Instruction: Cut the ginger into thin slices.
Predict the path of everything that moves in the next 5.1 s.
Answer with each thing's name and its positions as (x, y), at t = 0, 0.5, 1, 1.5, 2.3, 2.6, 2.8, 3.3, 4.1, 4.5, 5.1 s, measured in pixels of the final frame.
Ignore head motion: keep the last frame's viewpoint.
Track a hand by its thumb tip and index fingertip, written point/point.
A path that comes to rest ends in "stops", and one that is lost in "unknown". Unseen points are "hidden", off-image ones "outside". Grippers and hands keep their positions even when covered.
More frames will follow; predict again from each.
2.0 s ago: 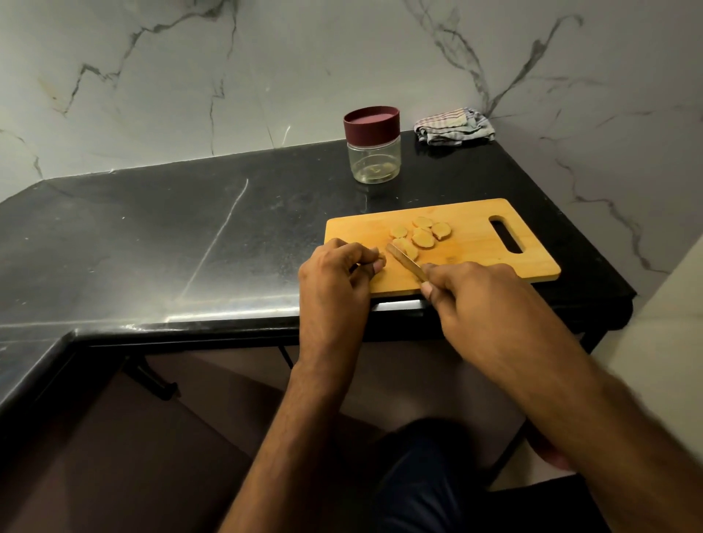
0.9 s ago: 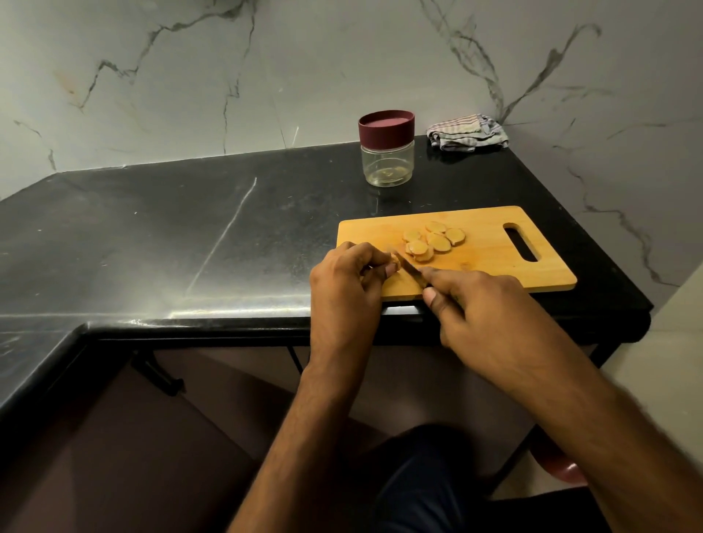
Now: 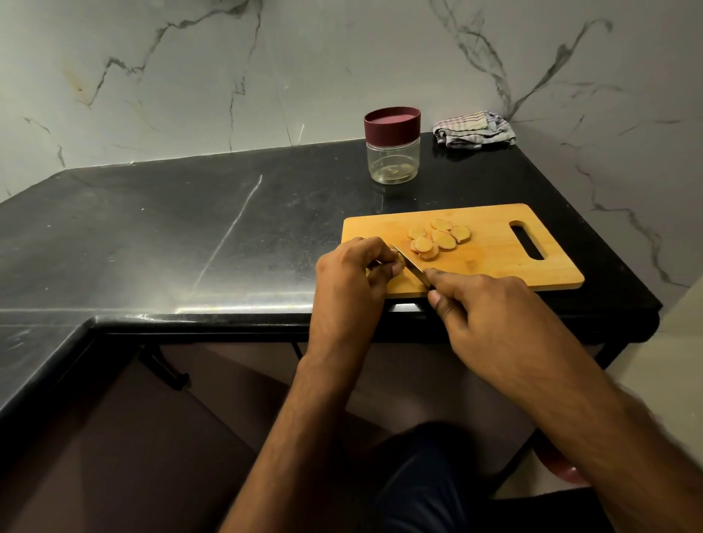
green-handled knife: (427, 281) (428, 286) (431, 280) (428, 277) (426, 269) (422, 267) (426, 273) (428, 278) (425, 270) (431, 273) (434, 261)
right hand: (427, 282)/(414, 248) (426, 285)/(413, 250) (430, 282)/(417, 242) (428, 282)/(412, 240) (425, 268)/(413, 239) (423, 266)/(410, 239) (427, 274)/(414, 247) (426, 277)/(408, 250) (421, 269)/(414, 242) (425, 268)/(411, 244) (425, 262)/(419, 239)

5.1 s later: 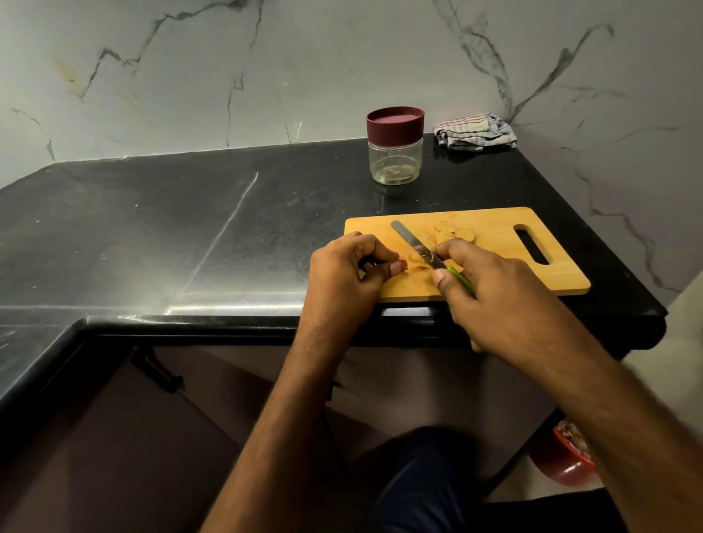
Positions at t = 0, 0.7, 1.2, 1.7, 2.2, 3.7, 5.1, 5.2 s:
green-handled knife: (440, 265) (444, 250) (468, 255) (454, 262) (457, 255) (433, 282) (420, 274) (422, 275)
right hand: (432, 266)/(425, 242) (432, 251)/(429, 223) (459, 254)/(462, 243) (443, 278)/(428, 228) (446, 271)/(449, 212) (432, 281)/(420, 247) (415, 266)/(407, 250) (422, 272)/(410, 256)

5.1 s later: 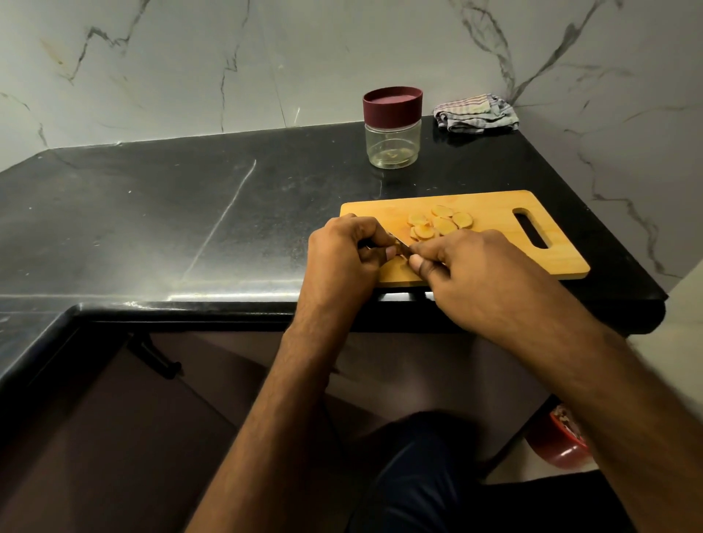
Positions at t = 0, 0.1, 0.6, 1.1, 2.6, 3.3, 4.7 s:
green-handled knife: (415, 258) (417, 259) (446, 270) (438, 255) (424, 264) (423, 266) (442, 258)
right hand: (410, 250)/(402, 233) (416, 256)/(405, 240) (441, 264)/(430, 242) (437, 254)/(424, 224) (422, 261)/(410, 232) (424, 260)/(410, 228) (436, 251)/(427, 235)

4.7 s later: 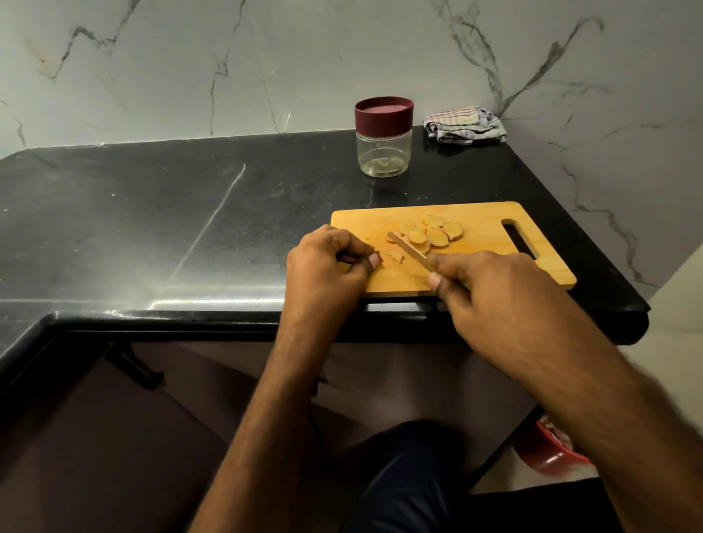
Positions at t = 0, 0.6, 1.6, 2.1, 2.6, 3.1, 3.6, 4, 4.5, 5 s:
green-handled knife: (434, 269) (415, 275) (413, 275) (416, 275) (409, 271) (410, 270) (426, 281) (426, 263) (415, 275) (397, 263)
right hand: (428, 262)/(418, 245) (413, 273)/(401, 242) (409, 266)/(396, 238) (411, 267)/(398, 239) (406, 266)/(392, 252) (409, 268)/(395, 253) (428, 279)/(413, 256) (424, 261)/(414, 233) (415, 273)/(401, 244) (397, 260)/(387, 250)

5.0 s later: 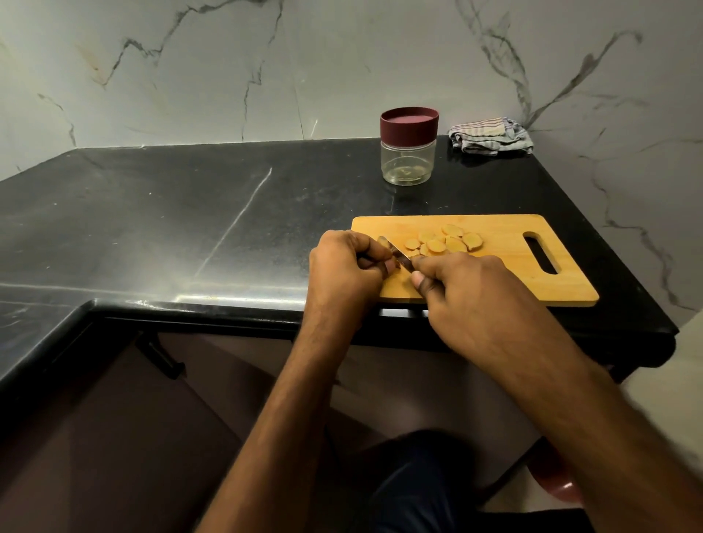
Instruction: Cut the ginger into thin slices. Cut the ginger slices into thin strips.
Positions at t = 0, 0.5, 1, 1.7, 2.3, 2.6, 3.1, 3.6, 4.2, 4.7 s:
green-handled knife: (414, 270) (403, 259) (442, 285) (446, 269) (436, 271) (444, 270) (444, 270) (444, 270) (444, 270) (447, 263)
piece of ginger root: (393, 262) (394, 259) (393, 259) (396, 255) (393, 250) (424, 247) (506, 212) stops
left hand: (389, 264)/(397, 262) (387, 263)/(399, 261) (390, 259)/(394, 259) (395, 257)/(393, 253) (395, 257)/(384, 240) (424, 253)/(410, 239) (477, 225)/(470, 202) (452, 215)/(443, 204) (442, 224)/(434, 212) (407, 242)/(392, 218)
right hand: (414, 268)/(404, 257) (403, 261)/(394, 256) (445, 281)/(430, 266) (438, 275)/(435, 245) (454, 278)/(425, 262) (442, 242)/(429, 218) (506, 211)/(500, 204) (519, 211)/(503, 202) (528, 205)/(505, 198) (451, 263)/(440, 246)

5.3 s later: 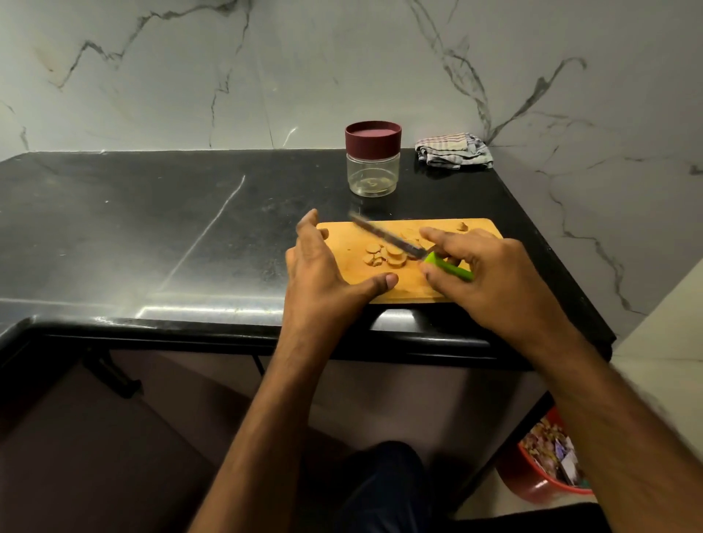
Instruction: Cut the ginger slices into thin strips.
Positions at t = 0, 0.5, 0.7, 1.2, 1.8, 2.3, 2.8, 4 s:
green-handled knife: (426, 256) (452, 239) (455, 237) (459, 236) (456, 237) (455, 238) (473, 276) (448, 284)
pile of ginger slices: (393, 254) (393, 254) (419, 234) (417, 234) (408, 237) (420, 257) (422, 267) (414, 266)
left hand: (395, 276)/(318, 206) (403, 246)/(364, 218) (440, 256)/(408, 210) (434, 249)/(433, 239) (426, 251)/(425, 212) (421, 258)/(424, 234) (426, 258)/(425, 252) (423, 258)/(426, 254)
right hand: (424, 267)/(423, 226) (442, 240)/(443, 229) (447, 236)/(445, 231) (452, 232)/(452, 234) (446, 233)/(447, 230) (451, 244)/(455, 203) (474, 276)/(480, 235) (449, 280)/(444, 248)

